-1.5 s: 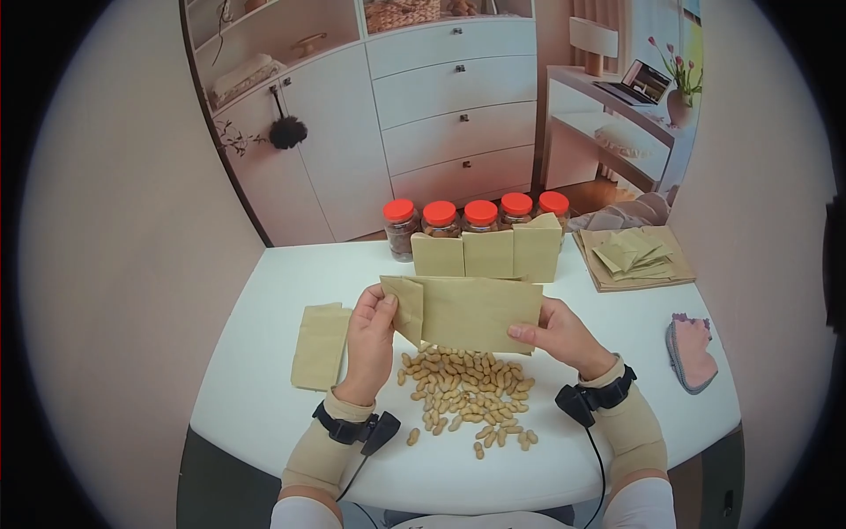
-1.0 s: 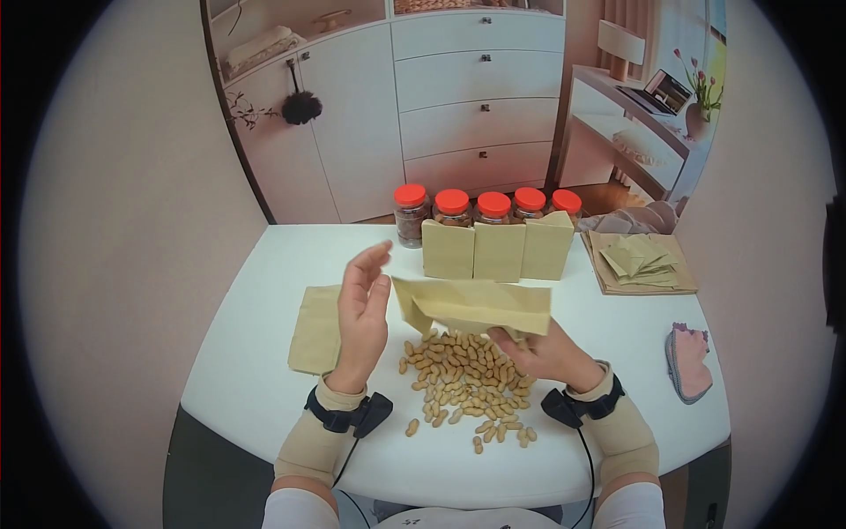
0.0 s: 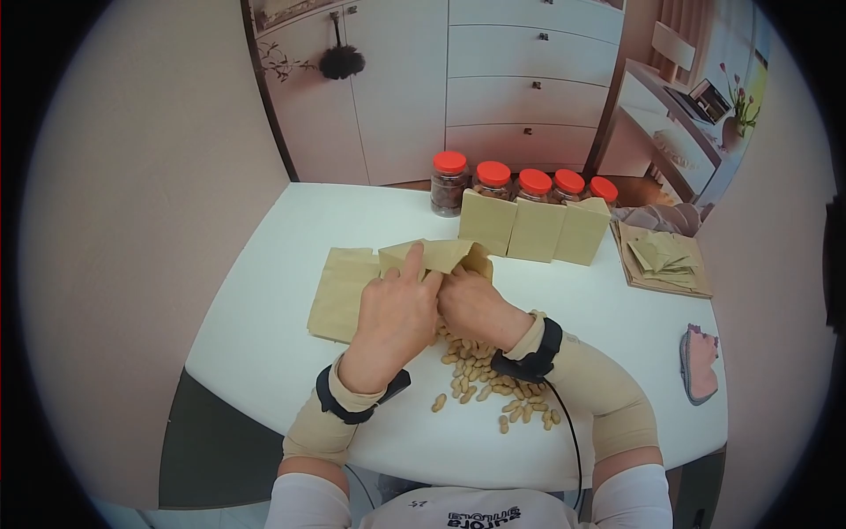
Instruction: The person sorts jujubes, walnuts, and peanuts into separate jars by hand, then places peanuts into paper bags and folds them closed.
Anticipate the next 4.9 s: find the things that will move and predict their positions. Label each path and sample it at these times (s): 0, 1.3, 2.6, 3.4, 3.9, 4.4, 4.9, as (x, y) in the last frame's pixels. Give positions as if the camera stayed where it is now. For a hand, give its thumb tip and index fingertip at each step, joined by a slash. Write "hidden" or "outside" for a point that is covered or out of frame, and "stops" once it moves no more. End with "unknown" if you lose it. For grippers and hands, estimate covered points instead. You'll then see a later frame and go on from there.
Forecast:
brown paper bag: (438, 259) (445, 283) (439, 275) (435, 272) (435, 267) (426, 257) (430, 256)
handful of peanuts: hidden (505, 319) (512, 292) hidden hidden hidden hidden
left hand: (425, 302)/(433, 277) (440, 321)/(418, 275) (441, 318)/(421, 275) (433, 315)/(419, 277) (428, 309)/(433, 298) (453, 301)/(453, 272) (448, 305)/(448, 277)
right hand: (444, 307)/(437, 294) (508, 346)/(495, 306) (509, 298)/(504, 293) (509, 308)/(470, 292) (479, 288)/(474, 281) (472, 280)/(468, 274) (476, 277)/(469, 268)

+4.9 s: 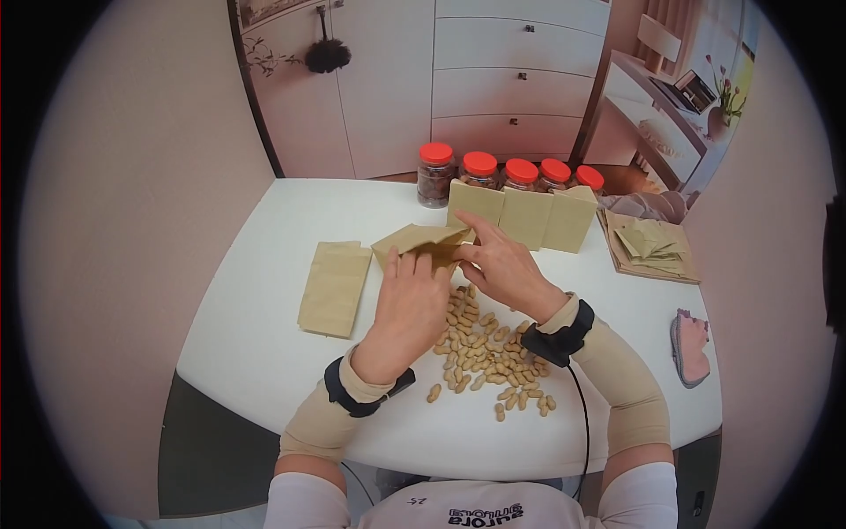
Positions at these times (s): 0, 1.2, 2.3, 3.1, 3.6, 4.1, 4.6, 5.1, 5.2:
handful of peanuts: hidden (459, 308) (442, 257) hidden hidden hidden hidden hidden hidden
handful of peanuts: hidden hidden hidden hidden (510, 323) (508, 324) (504, 291) hidden hidden
left hand: (439, 295)/(439, 266) (414, 288)/(419, 280) (422, 280)/(425, 272) (415, 281)/(416, 278) (417, 283)/(419, 280) stops
right hand: (466, 266)/(460, 257) (461, 326)/(449, 298) (455, 263)/(449, 252) (524, 354)/(515, 301) (511, 338)/(503, 317) (510, 336)/(500, 324) (501, 303)/(495, 291) (459, 253)/(448, 227) (486, 255)/(479, 231)

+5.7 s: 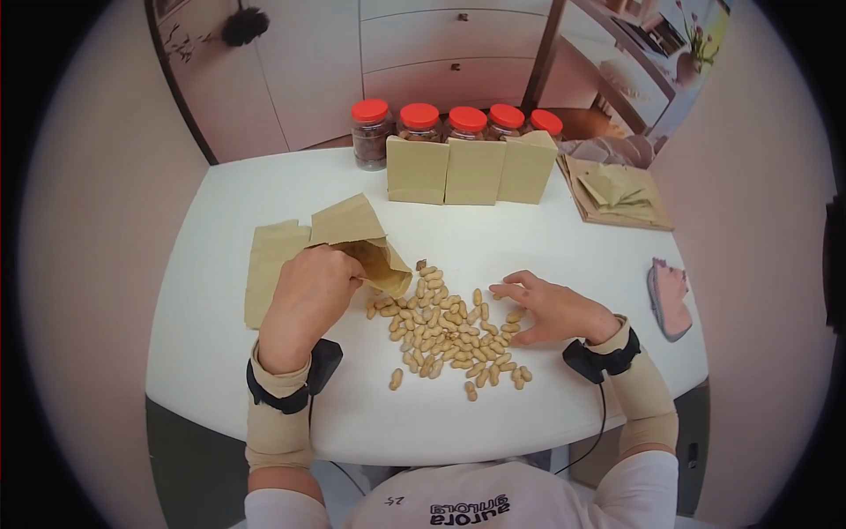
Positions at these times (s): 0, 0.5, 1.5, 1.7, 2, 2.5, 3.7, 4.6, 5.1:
brown paper bag: (360, 243) (367, 240) (368, 232) (361, 219) (362, 234) (355, 233) (322, 240) (322, 247) (375, 214)
left hand: (351, 280)/(353, 276) (354, 278)/(357, 272) (358, 269)/(361, 259) (349, 237)/(344, 226) (340, 222)/(339, 195) (322, 244)/(335, 246) (308, 215)/(281, 183) (297, 218)/(283, 175) (289, 201)/(287, 182)
right hand: (515, 339)/(497, 294) (511, 324)/(499, 307) (504, 324)/(490, 302) (498, 316)/(488, 291) (461, 308)/(449, 279) (363, 273)/(367, 235) (350, 247)/(311, 205) (336, 247)/(319, 213) (393, 187)/(386, 178)

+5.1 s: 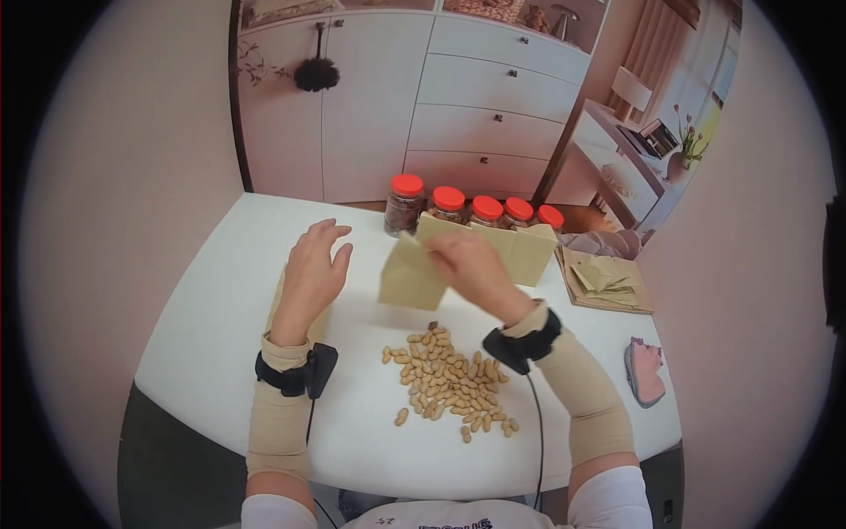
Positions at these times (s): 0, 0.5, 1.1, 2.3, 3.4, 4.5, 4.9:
brown paper bag: (414, 274) (527, 278) (522, 283) (523, 274) (535, 278) stops
brown paper bag: (279, 298) (279, 298) (279, 298) (279, 298) (286, 290) (428, 339) (431, 341)
left hand: (344, 247)/(343, 231) (359, 256)/(356, 240) (360, 259)/(358, 246) (311, 244)/(303, 230) (269, 307)/(262, 306) (412, 344)/(420, 345) (412, 344)/(420, 345)
right hand: (433, 255)/(428, 247) (540, 260)/(537, 256) (526, 267)/(524, 260) (528, 254)/(533, 234) (554, 300)/(551, 290) (501, 328)/(491, 305) (502, 323)/(494, 303)

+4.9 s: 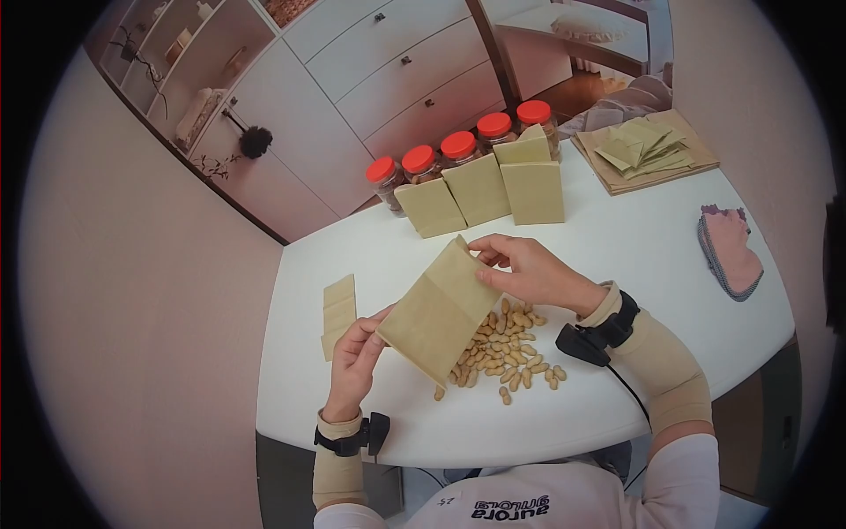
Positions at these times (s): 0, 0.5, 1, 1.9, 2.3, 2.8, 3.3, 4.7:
brown paper bag: (439, 311) (445, 314) (433, 323) (434, 302) (439, 315) (423, 294) (386, 271) (373, 275)
left hand: (377, 334)/(391, 331) (381, 330)/(396, 329) (379, 330)/(394, 328) (366, 323)/(374, 319) (368, 324)/(375, 301) (370, 319)/(351, 282) (381, 319)/(388, 283) (379, 308)/(376, 309)
right hand: (479, 274)/(471, 251) (473, 280)/(465, 270) (469, 320)/(452, 301) (478, 317)/(459, 295) (470, 315)/(451, 297) (461, 319)/(444, 294) (416, 308)/(405, 302) (516, 366)/(490, 304)

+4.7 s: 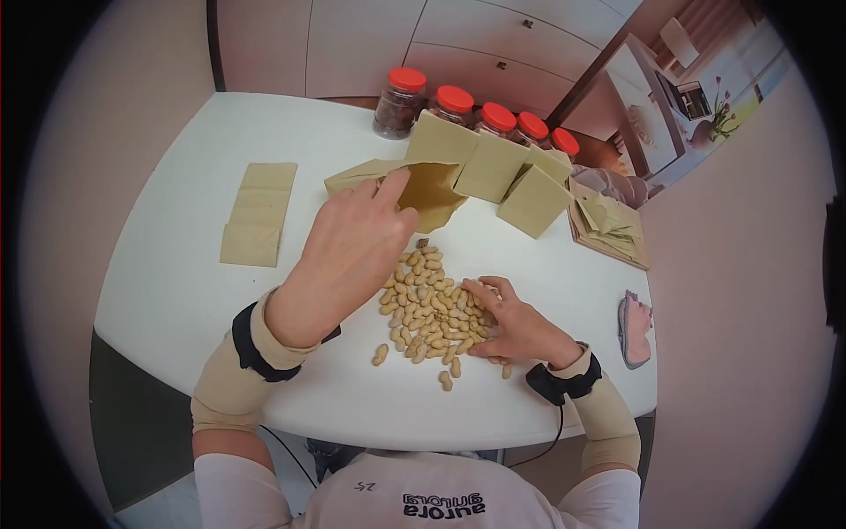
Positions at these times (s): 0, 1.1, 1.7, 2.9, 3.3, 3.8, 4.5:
brown paper bag: (410, 190) (406, 204) (406, 203) (392, 203) (394, 203) (392, 202) (382, 193)
handful of peanuts: hidden (470, 318) (461, 255) hidden hidden hidden hidden
handful of peanuts: hidden hidden hidden (461, 295) (469, 293) (415, 210) hidden
left hand: (383, 232)/(378, 232) (380, 249)/(380, 248) (386, 255)/(387, 252) (379, 249)/(378, 243) (380, 251)/(381, 243) (385, 252)/(388, 245) (376, 240)/(378, 234)
right hand: (475, 352)/(470, 280) (479, 329)/(471, 315) (470, 264)/(462, 248) (465, 307)/(454, 291) (468, 307)/(461, 290) (443, 225)/(431, 192) (422, 284)/(408, 256)

